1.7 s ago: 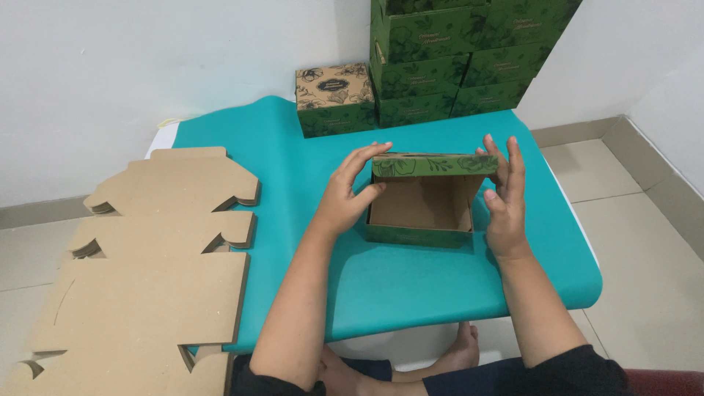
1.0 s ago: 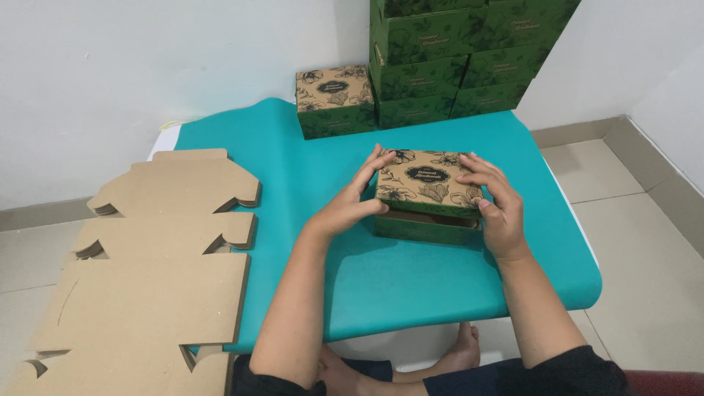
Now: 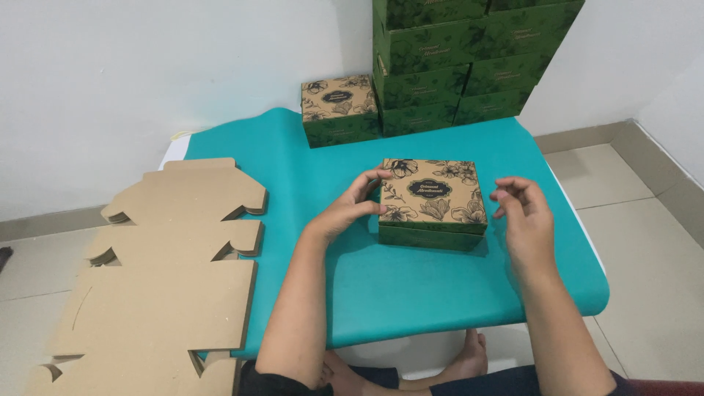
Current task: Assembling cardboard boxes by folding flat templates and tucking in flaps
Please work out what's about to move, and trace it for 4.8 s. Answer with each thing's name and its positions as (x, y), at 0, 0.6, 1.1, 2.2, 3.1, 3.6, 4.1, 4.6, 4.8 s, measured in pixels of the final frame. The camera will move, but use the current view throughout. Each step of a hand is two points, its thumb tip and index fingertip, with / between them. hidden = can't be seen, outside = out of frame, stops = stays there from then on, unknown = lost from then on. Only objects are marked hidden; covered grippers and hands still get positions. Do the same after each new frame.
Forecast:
green box with floral kraft lid: (431, 201) (431, 204) (349, 130) (330, 88) stops
die-cut cardboard box template: (167, 279) (167, 279) (167, 279) (167, 279) (160, 291) (155, 298) (249, 287) (411, 260) (421, 254)
left hand: (388, 209)/(394, 173) (386, 220)/(394, 172) (337, 165)/(292, 142) (260, 278)/(267, 244) outside/(97, 381) outside/(95, 389) outside/(188, 381) (379, 342)/(367, 337) (380, 309)/(365, 291)
right hand: (503, 195)/(497, 182) (470, 250)/(476, 230) (406, 175)/(409, 150) (300, 271)/(288, 246) outside/(196, 383) outside (349, 366)/(336, 354) (535, 374)/(545, 362) (418, 360)/(415, 319)

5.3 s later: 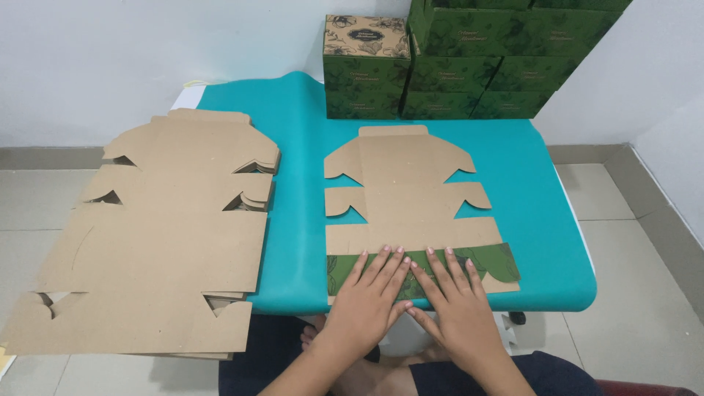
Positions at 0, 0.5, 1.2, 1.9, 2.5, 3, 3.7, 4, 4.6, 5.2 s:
die-cut cardboard box template: (412, 220) (415, 219) (414, 211) (413, 206) (421, 206) (446, 206) (416, 179) (417, 179) (417, 181) (505, 150)
left hand: (413, 303)/(405, 258) (380, 312)/(383, 268) (398, 292)/(405, 275) (426, 288)/(404, 239) (366, 245)/(329, 217) (364, 228)/(355, 213) (406, 239)/(386, 198) (422, 274)/(402, 228) (430, 286)/(402, 232) (418, 272)/(401, 222)
right hand: (407, 310)/(415, 263) (420, 303)/(429, 258) (449, 229)/(463, 232) (439, 243)/(444, 219) (452, 256)/(500, 211) (468, 256)/(500, 222) (444, 259)/(446, 223) (421, 261)/(427, 225) (481, 195)/(501, 166) (568, 183)/(570, 182)

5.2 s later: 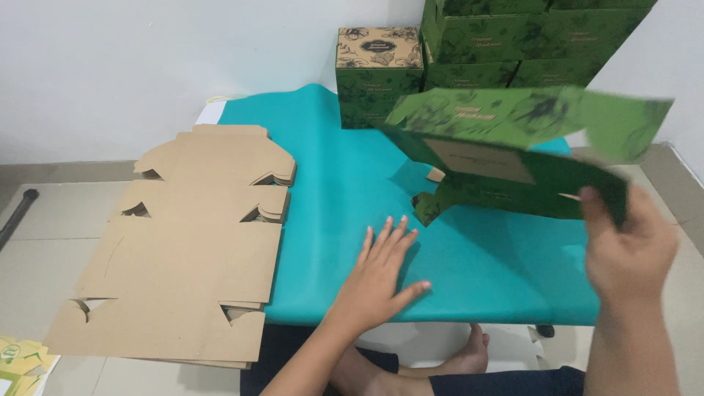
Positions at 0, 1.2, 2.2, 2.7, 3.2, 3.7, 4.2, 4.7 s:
die-cut cardboard box template: (517, 160) (480, 226) (463, 223) stops
left hand: (430, 283)/(413, 233) (375, 257)/(401, 227) (369, 269)/(360, 240) (368, 271)/(360, 239) (369, 269)/(359, 237) (371, 269)/(366, 237) (372, 269)/(384, 237) (383, 274)/(390, 243)
right hand: (586, 194)/(588, 192) (400, 318)/(417, 273) (387, 298)/(393, 261) (372, 286)/(377, 249) (377, 280)/(392, 258) (396, 311)/(388, 279) (427, 249)/(436, 235) (456, 265)/(459, 257)

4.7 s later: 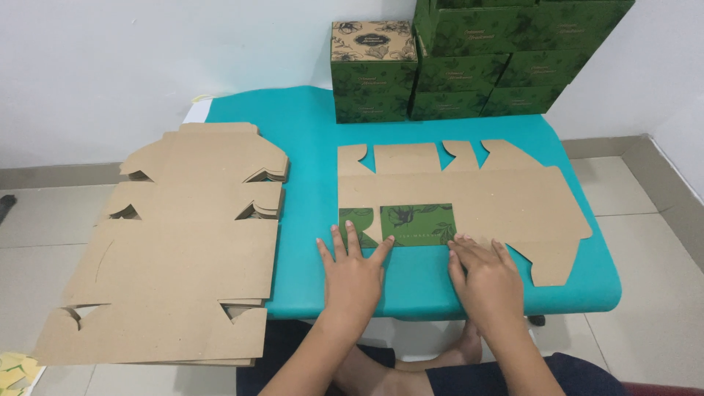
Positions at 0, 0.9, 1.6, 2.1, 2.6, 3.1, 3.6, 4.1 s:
die-cut cardboard box template: (460, 209) (459, 209) (461, 210) (465, 211) (465, 208) (464, 205) (457, 207) (444, 213)
left hand: (381, 267)/(386, 235) (381, 273)/(378, 244) (383, 272)/(377, 243) (383, 272)/(377, 243) (386, 268)/(377, 245) (388, 284)/(392, 272) (473, 270)/(467, 245) (465, 283)/(452, 250)
right hand: (453, 255)/(455, 247) (449, 268)/(454, 248) (448, 274)/(451, 254) (460, 274)/(457, 259) (459, 277)/(456, 257) (454, 283)/(452, 257) (431, 300)/(445, 266) (460, 324)/(480, 280)

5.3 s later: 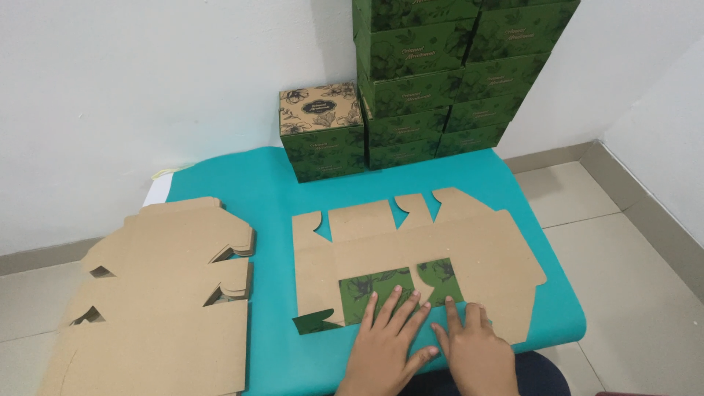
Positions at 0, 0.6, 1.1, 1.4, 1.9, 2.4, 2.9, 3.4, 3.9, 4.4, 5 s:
die-cut cardboard box template: (414, 262) (414, 264) (413, 267) (414, 264) (415, 262) (419, 263) (419, 261) (433, 277) (423, 290) (421, 300) (417, 306)
left hand: (439, 346)/(427, 303) (442, 349)/(426, 304) (442, 350)/(426, 306) (442, 352)/(429, 307) (436, 343)/(429, 305) (441, 343)/(430, 306) (503, 367)/(479, 308) (465, 357)/(471, 336) (418, 371)/(426, 359) (389, 393)/(399, 372) outside
right hand: (439, 327)/(455, 302) (454, 326)/(466, 302) (533, 346)/(536, 329) (544, 352)/(534, 322) (498, 309)/(512, 287) (499, 312)/(512, 289) (500, 327)/(512, 294) (517, 363)/(513, 349) (502, 374)/(500, 364) (435, 386)/(423, 374) outside/(439, 381)

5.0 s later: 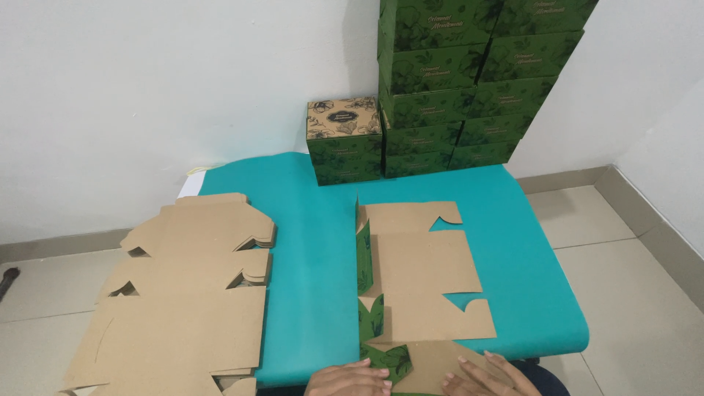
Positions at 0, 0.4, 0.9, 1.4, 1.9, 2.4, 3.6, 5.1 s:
die-cut cardboard box template: (424, 303) (436, 310) (404, 290) (411, 285) (425, 277) stops
left hand: (367, 395)/(387, 391) (345, 374)/(350, 376) (295, 330)/(274, 300) (318, 349)/(280, 303) (319, 333)/(315, 311) (344, 348)/(320, 318) (350, 352)/(322, 318) (350, 352)/(321, 318)
right hand: outside/(442, 378) (477, 391)/(455, 383) (402, 359)/(399, 333) (384, 362)/(375, 329) (376, 322)/(380, 315) (349, 331)/(343, 304) (396, 344)/(395, 312) (392, 355)/(401, 316)

